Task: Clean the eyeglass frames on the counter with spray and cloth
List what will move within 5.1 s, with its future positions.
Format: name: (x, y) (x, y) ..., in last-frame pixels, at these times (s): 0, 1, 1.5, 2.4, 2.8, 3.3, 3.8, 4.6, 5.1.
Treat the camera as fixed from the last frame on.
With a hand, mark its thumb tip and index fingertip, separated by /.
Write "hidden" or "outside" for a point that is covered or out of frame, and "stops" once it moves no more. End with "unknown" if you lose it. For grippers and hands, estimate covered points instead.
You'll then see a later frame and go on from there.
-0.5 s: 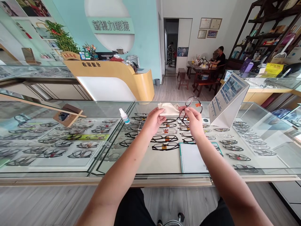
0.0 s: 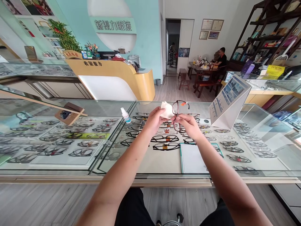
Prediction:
cream cleaning cloth: (166, 110) (170, 110) (172, 112) (170, 112) (171, 110) (173, 111) (172, 111) (171, 111) (170, 109)
left hand: (166, 109)/(165, 110) (171, 111)/(172, 114) (172, 114)/(174, 110) (171, 111)/(171, 115) (172, 113)/(174, 109) (175, 116)/(174, 114) (176, 115)/(174, 114) (172, 116)/(173, 108) (170, 112)/(164, 109)

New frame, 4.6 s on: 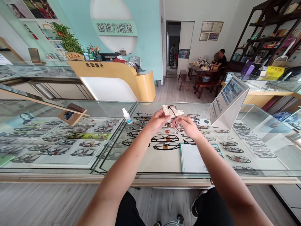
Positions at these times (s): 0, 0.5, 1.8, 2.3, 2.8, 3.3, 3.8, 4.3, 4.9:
dark-framed eyeglasses with orange tag: (176, 119) (174, 118) (174, 120) (174, 119) (183, 109) (179, 111) stops
cream cleaning cloth: (171, 112) (171, 110) (171, 113) (171, 112) (174, 115) (175, 119) stops
left hand: (172, 116)/(173, 109) (170, 112)/(165, 110) (174, 116)/(173, 110) (167, 109)/(171, 112) (173, 115)/(177, 113) (177, 117)/(178, 121) (183, 122)/(183, 121) (181, 125)/(181, 123) (181, 124)/(179, 122)
right hand: (174, 119)/(174, 127) (172, 117)/(171, 125) (173, 119)/(172, 128) (173, 118)/(171, 127) (183, 109)/(176, 113) (178, 113)/(171, 116) stops

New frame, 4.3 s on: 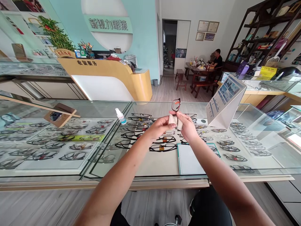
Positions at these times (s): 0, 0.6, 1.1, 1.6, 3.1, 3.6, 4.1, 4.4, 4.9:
dark-framed eyeglasses with orange tag: (175, 111) (175, 112) (174, 113) (176, 112) (177, 111) (185, 106) (175, 113) stops
cream cleaning cloth: (174, 121) (172, 120) (169, 120) (174, 122) (173, 120) (160, 114) stops
left hand: (178, 125)/(178, 123) (178, 124)/(176, 122) (172, 115)/(174, 119) (175, 124)/(176, 125) (172, 116)/(174, 121) (163, 110)/(164, 113) (171, 119)/(163, 111) (174, 121)/(165, 107) (171, 118)/(163, 107)
right hand: (176, 112)/(170, 116) (175, 112)/(168, 115) (173, 114)/(165, 117) (176, 112)/(171, 117) (175, 112)/(170, 116) (187, 105)/(179, 111) (176, 111)/(177, 123) (176, 116)/(176, 126) (180, 114)/(177, 118)

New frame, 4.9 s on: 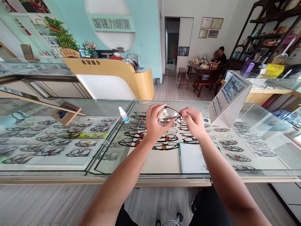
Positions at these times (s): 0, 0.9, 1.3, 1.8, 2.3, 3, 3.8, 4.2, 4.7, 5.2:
dark-framed eyeglasses with orange tag: (178, 114) (170, 106) stops
cream cleaning cloth: (163, 115) (153, 112) (153, 112) (153, 112) (154, 112) (155, 113) (156, 115) (156, 115) (155, 112) (155, 112)
left hand: (173, 117)/(165, 105) (165, 111)/(152, 101) (165, 110)/(153, 100) (165, 111)/(154, 100) (166, 111)/(154, 102) (168, 111)/(154, 102) (169, 113)/(154, 103) (169, 114)/(155, 103) (168, 112)/(155, 102) (168, 111)/(155, 103)
right hand: (182, 113)/(180, 116) (181, 113)/(187, 103) (182, 112)/(187, 102) (182, 112)/(187, 102) (182, 112)/(186, 102) (181, 112)/(186, 102) (182, 113)/(187, 101) (182, 114)/(189, 102) stops

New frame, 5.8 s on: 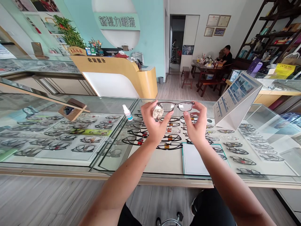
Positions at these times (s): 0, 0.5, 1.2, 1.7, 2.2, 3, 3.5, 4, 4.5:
dark-framed eyeglasses with orange tag: (176, 106) (175, 105) (175, 105) (177, 107) (178, 106) (178, 106) (179, 107) (176, 109) (179, 114)
cream cleaning cloth: (158, 112) (157, 112) (156, 110) (159, 114) (161, 112) (162, 113) (163, 113) (164, 114) (167, 117)
left hand: (172, 112)/(157, 102) (172, 111)/(157, 101) (170, 110)/(156, 99) (173, 112)/(159, 102) (173, 111)/(161, 100) (173, 112)/(162, 100) (174, 112)/(162, 100) (175, 113)/(165, 98) (177, 117)/(168, 99)
right hand: (185, 113)/(192, 102) (186, 113)/(193, 102) (192, 112)/(193, 102) (195, 107)/(191, 105) (197, 108)/(196, 106) (199, 108)/(194, 108) (196, 106)/(190, 108) (185, 111)/(183, 109) (181, 114)/(179, 118)

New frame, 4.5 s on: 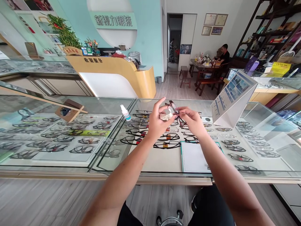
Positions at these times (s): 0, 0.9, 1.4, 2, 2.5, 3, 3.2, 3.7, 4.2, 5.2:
dark-framed eyeglasses with orange tag: (177, 113) (172, 108) (172, 111) (173, 105) (154, 119) (144, 125) (146, 131) (144, 133) (152, 127) (168, 114)
cream cleaning cloth: (166, 116) (164, 114) (161, 112) (164, 103) (167, 109) (155, 118) (143, 129) (138, 134) (144, 128) (159, 113)
left hand: (175, 116)/(166, 98) (174, 112)/(170, 116) (171, 112)/(167, 113) (172, 106)/(168, 107) (165, 113)/(165, 112) (152, 124)/(151, 122) (138, 134)/(137, 132) (134, 139)/(133, 139) unknown
right hand: (179, 113)/(178, 117) (175, 116)/(171, 113) (174, 112)/(173, 114) (184, 105)/(185, 110) (192, 104)/(200, 115) (196, 108)/(204, 119) (196, 108)/(204, 119) (192, 122)/(202, 134) (197, 134)/(207, 147) (170, 115)/(173, 119)

